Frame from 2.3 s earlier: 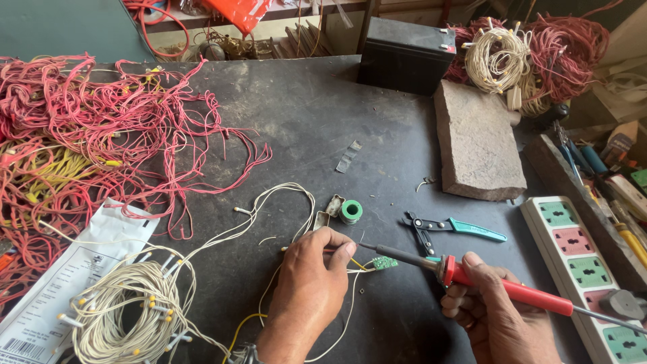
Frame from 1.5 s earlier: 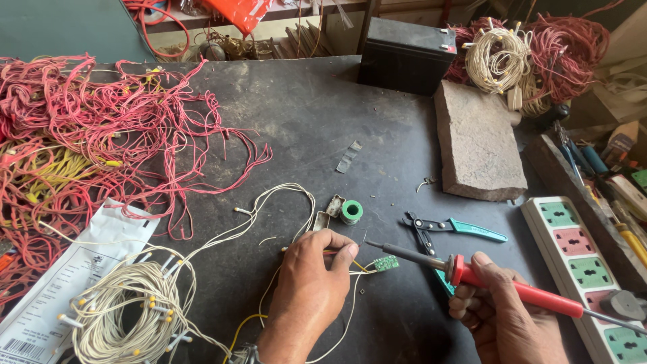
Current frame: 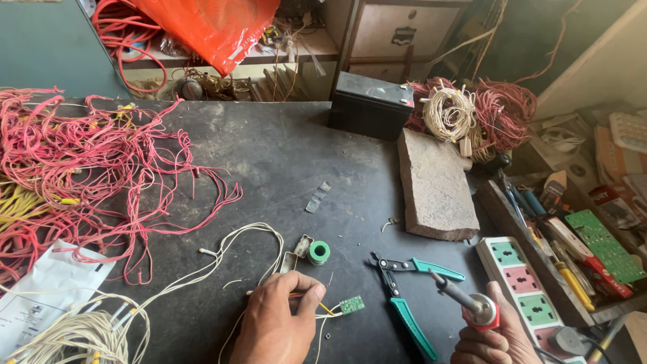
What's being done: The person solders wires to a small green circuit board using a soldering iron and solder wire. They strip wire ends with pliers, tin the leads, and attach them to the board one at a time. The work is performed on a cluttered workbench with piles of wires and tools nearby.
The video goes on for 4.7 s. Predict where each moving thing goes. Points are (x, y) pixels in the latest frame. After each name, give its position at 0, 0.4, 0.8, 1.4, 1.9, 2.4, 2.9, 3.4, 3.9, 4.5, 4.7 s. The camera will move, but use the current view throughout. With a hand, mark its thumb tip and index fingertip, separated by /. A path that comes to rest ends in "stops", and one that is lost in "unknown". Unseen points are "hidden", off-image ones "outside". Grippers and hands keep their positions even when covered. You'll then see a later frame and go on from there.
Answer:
red-handled soldering iron: (482, 311) (452, 313) (436, 314) (424, 312) (424, 312) (424, 314) (422, 316) (424, 316) (424, 317) (432, 318) (425, 318)
left hand: (323, 288)/(311, 289) (316, 293)/(308, 288) (317, 292)/(309, 289) (317, 292)/(309, 290) (317, 293)/(310, 292) (315, 295)/(310, 296) (317, 295)/(310, 296) (319, 295)/(310, 298) (319, 296)/(312, 298) stops
right hand: (499, 287)/(480, 316) (470, 296)/(457, 321) (452, 294)/(444, 310) (439, 294)/(432, 312) (439, 295)/(433, 313) (440, 297)/(434, 314) (434, 297)/(428, 317) (437, 298)/(430, 317) (438, 299)/(430, 317) (447, 299)/(437, 314) (441, 300)/(432, 318)

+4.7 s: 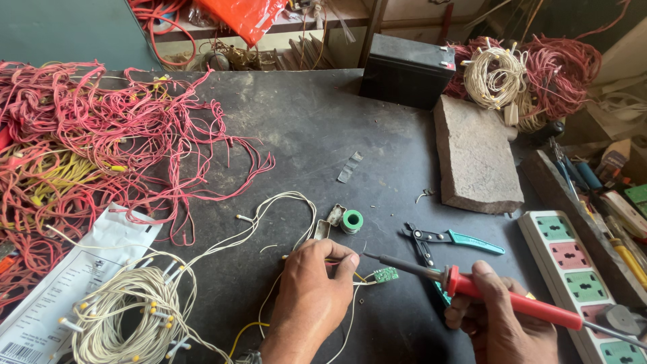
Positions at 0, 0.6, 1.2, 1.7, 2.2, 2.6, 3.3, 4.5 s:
red-handled soldering iron: (464, 284) (486, 284) (489, 283) (491, 282) (485, 284) (474, 286) (464, 287) (461, 287)
yellow and red lead wires: (357, 274) (353, 270) (344, 267) (323, 249) (323, 256) (324, 257) stops
left hand: (353, 262)/(347, 260) (352, 251)/(345, 252) (347, 238)/(332, 243) (346, 250)/(336, 251) (349, 252)/(344, 246) (350, 245)/(338, 246) stops
right hand: (482, 267)/(472, 285) (506, 266)/(495, 280) (509, 266)/(499, 279) (511, 266)/(497, 279) (506, 266)/(489, 279) (495, 270)/(480, 282) (483, 271)/(471, 287) (480, 272)/(470, 289)

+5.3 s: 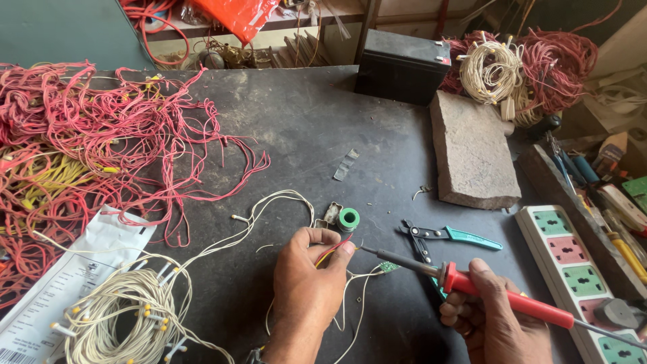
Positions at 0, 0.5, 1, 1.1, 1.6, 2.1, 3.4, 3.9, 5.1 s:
red-handled soldering iron: (461, 281) (460, 282) (463, 282) (461, 281) (460, 281) (462, 281) (460, 280) (479, 277) (532, 269)
small green circuit board: (389, 266) (389, 266) (389, 266) (389, 266) (389, 266) (389, 266) (389, 266) (389, 266) (383, 280)
yellow and red lead wires: (327, 254) (327, 254) (327, 254) (327, 254) (328, 254) (328, 254) (328, 253) (328, 254) (351, 281)
left hand: (351, 240)/(335, 242) (351, 240)/(336, 242) (351, 240)/(335, 242) (352, 239)/(336, 240) (352, 238)/(335, 238) (352, 239)/(335, 239) (352, 238)/(335, 239) (351, 238)/(334, 239) (365, 287)/(354, 260)
right hand: (478, 267)/(468, 283) (480, 266)/(469, 281) (482, 266)/(470, 281) (480, 267)/(469, 281) (480, 267)/(467, 282) (482, 265)/(469, 278) (479, 264)/(468, 279) (500, 260)/(485, 275) (559, 255)/(525, 268)

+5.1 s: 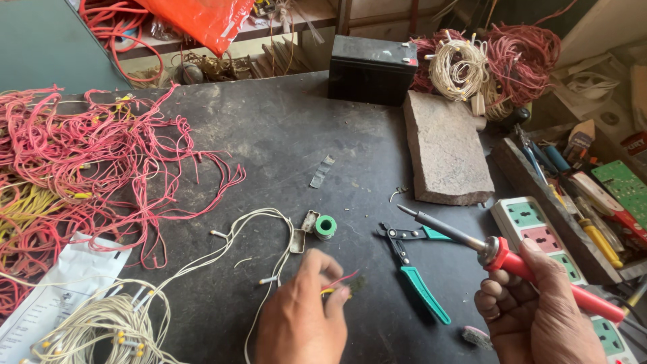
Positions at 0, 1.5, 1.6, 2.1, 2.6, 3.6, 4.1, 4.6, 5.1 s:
red-handled soldering iron: (508, 260) (509, 260) (507, 261) (502, 262) (501, 265) (496, 267) (480, 279) (483, 278) (467, 292)
small green circuit board: (357, 284) (339, 291) (344, 295) (343, 297) (348, 296) stops
yellow and red lead wires: (330, 287) (333, 297) (333, 301) (315, 286) (327, 283) (328, 289) (329, 290) stops
left hand: (344, 291)/(332, 265) (352, 305)/(325, 294) (363, 310)/(327, 295) (334, 287)/(328, 283) (343, 285)/(335, 276) (350, 287)/(336, 285) (345, 293)/(332, 282) stops
right hand: (531, 245)/(502, 259) (533, 246)/(507, 257) (531, 245)/(505, 258) (526, 247)/(500, 263) (526, 248)/(501, 265) (522, 250)/(497, 266) (505, 261)/(484, 273) (510, 259)/(487, 270) (488, 273)/(476, 290)

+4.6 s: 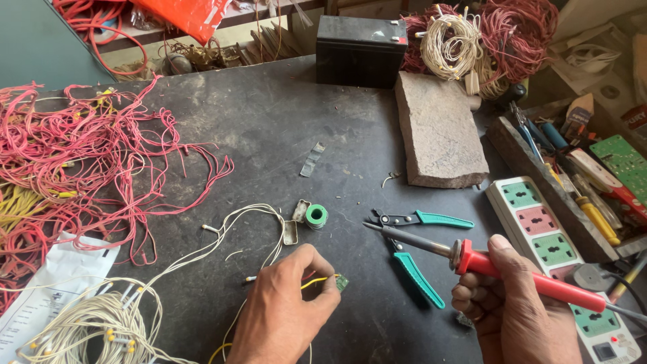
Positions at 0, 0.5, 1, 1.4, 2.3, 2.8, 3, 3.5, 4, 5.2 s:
red-handled soldering iron: (476, 261) (460, 275) (449, 294) (447, 293) (444, 294) (450, 292) (448, 293) (456, 319) (439, 335) (427, 334)
right hand: (502, 241)/(480, 253) (480, 256)/(470, 273) (465, 270)/(457, 294) (464, 273)/(454, 293) (460, 273)/(451, 294) (467, 270)/(457, 294) (466, 272)/(457, 294) (471, 300)/(451, 316) (457, 324)/(451, 337) (441, 319)/(446, 331)

